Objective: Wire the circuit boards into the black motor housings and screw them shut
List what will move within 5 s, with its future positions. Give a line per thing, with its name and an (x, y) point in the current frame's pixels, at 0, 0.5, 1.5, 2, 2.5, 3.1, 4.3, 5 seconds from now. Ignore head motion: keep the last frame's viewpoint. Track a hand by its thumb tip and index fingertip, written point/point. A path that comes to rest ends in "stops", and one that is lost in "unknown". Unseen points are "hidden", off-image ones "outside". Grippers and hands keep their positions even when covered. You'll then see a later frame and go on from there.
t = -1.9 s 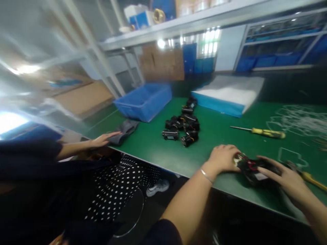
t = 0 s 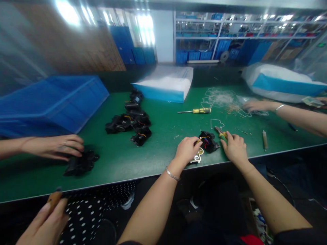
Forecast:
black motor housing: (208, 142) (208, 142) (208, 142) (208, 142) (208, 142) (208, 142) (208, 142) (237, 127)
wired circuit board in white cover: (197, 156) (197, 156) (196, 156) (196, 156) (196, 156) (196, 156) (198, 154) (182, 151)
green and yellow cutting pliers: (223, 136) (220, 158) (212, 154) (212, 153) (212, 153) (212, 154) (227, 136) (228, 137)
left hand: (201, 144)/(199, 144) (199, 141)/(200, 142) (199, 143)/(201, 143) (199, 143)/(201, 142) (198, 143)/(201, 142) (198, 143)/(201, 143) (206, 167)/(200, 140) (182, 160)/(185, 139)
right hand: (222, 140)/(228, 133) (226, 163)/(215, 158) (214, 160)/(209, 160) (213, 160)/(209, 160) (213, 160)/(208, 157) (209, 159)/(211, 164) (217, 141)/(220, 130) (235, 129)/(238, 127)

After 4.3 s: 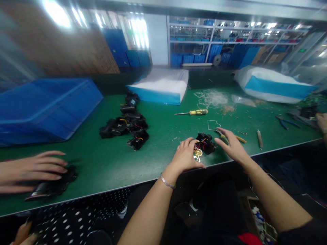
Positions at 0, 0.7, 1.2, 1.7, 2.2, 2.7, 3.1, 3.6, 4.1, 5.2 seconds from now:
black motor housing: (206, 143) (234, 127) (198, 116) (162, 130) (174, 138) (177, 139) (179, 139) (178, 140) (181, 140) (172, 131)
wired circuit board in white cover: (197, 154) (181, 152) (184, 157) (183, 160) (215, 134) (207, 132) (207, 132) (207, 132) (207, 132) (184, 159)
left hand: (205, 168)/(198, 140) (181, 162)/(184, 140) (185, 142)/(177, 125) (160, 127)/(160, 129) (171, 137)/(169, 137) (173, 141)/(176, 127) (180, 139)/(179, 135) (180, 138)/(178, 135) (183, 139)/(179, 136) (173, 130)/(170, 127)
right hand: (215, 141)/(218, 130) (232, 129)/(235, 126) (200, 118)/(198, 112) (178, 152)/(181, 131) (197, 139)/(191, 132) (179, 147)/(180, 143) (179, 144)/(182, 151) (179, 148)/(181, 154) (186, 146)/(191, 152) (196, 164)/(199, 174)

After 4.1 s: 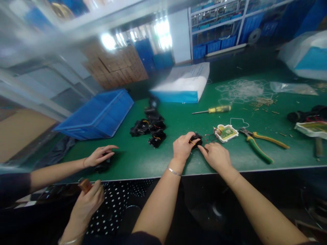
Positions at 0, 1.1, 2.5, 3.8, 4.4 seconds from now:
black motor housing: (195, 141) (187, 131) (176, 129) (172, 131) (172, 131)
wired circuit board in white cover: (226, 133) (194, 161) (252, 167) (228, 148) (258, 126)
left hand: (198, 140)/(194, 136) (188, 130)/(185, 127) (176, 129)/(174, 127) (230, 158)/(225, 131) (227, 152)/(215, 123)
right hand: (201, 147)/(207, 153) (210, 168)/(213, 179) (239, 174)/(243, 148) (228, 153)/(227, 125) (260, 126)/(263, 116)

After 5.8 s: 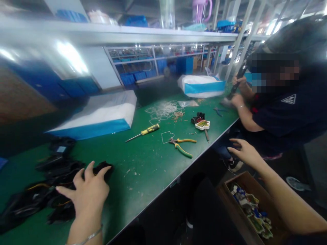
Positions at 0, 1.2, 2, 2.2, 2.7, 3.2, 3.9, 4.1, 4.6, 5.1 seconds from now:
green and yellow cutting pliers: (178, 143) (178, 143) (178, 143) (178, 143) (178, 143) (178, 143) (162, 192) (152, 201) (149, 195) (147, 192)
black motor housing: (198, 119) (145, 172) (141, 177) (138, 181) (138, 182) (140, 183) stops
wired circuit board in white cover: (203, 125) (136, 162) (153, 164) (153, 163) (152, 175) stops
right hand: (230, 147)/(230, 140) (152, 164)/(128, 154) (159, 167)/(150, 155) (162, 167)/(151, 165) (171, 178)/(152, 185) (175, 158)/(176, 143) (171, 189)/(159, 197) (158, 202)/(149, 216) (152, 195)/(145, 204) (149, 192)/(146, 201)

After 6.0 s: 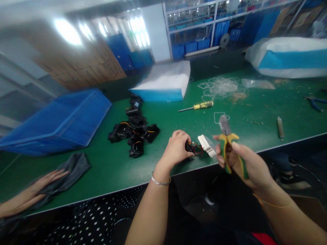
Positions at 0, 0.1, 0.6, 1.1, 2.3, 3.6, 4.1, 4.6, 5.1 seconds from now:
green and yellow cutting pliers: (228, 140) (240, 126) (230, 127) stops
black motor housing: (191, 148) (191, 147) (192, 148) (181, 143) (180, 138) (187, 137) stops
wired circuit board in white cover: (207, 146) (207, 146) (206, 146) (236, 139) (219, 138) stops
left hand: (194, 156)/(189, 144) (195, 157)/(189, 145) (198, 155)/(189, 145) (185, 154)/(186, 132) (184, 140)/(183, 132) (184, 131)/(187, 132) (189, 131)/(189, 131) (190, 131)/(189, 131) (187, 129)/(188, 130)
right hand: (229, 142)/(217, 138) (233, 133)/(230, 124) (203, 154)/(205, 128) (229, 136)/(229, 124) (182, 151)/(181, 146) (186, 147)/(188, 152) (185, 149)/(189, 155) stops

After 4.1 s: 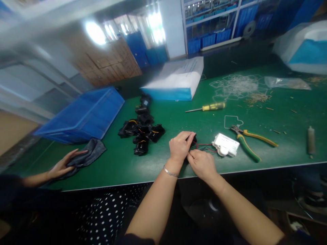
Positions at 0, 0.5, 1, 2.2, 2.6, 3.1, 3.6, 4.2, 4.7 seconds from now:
black motor housing: (192, 142) (192, 143) (191, 141) (189, 142) (188, 142) (185, 142) (186, 141) (188, 139) (189, 139)
left hand: (194, 135)/(194, 135) (194, 135)/(195, 135) (192, 133)/(193, 134) (191, 133)/(190, 133) (189, 130)/(188, 131) (184, 129)/(185, 129) (186, 130)/(187, 131) (190, 132)/(190, 132) (192, 134)/(191, 132)
right hand: (189, 153)/(192, 160) (189, 154)/(193, 162) (189, 155)/(193, 160) (191, 145)/(194, 154) (196, 143)/(197, 149) (192, 149)/(194, 145) (195, 147)/(197, 152) (190, 158)/(183, 153) (192, 156)/(197, 159)

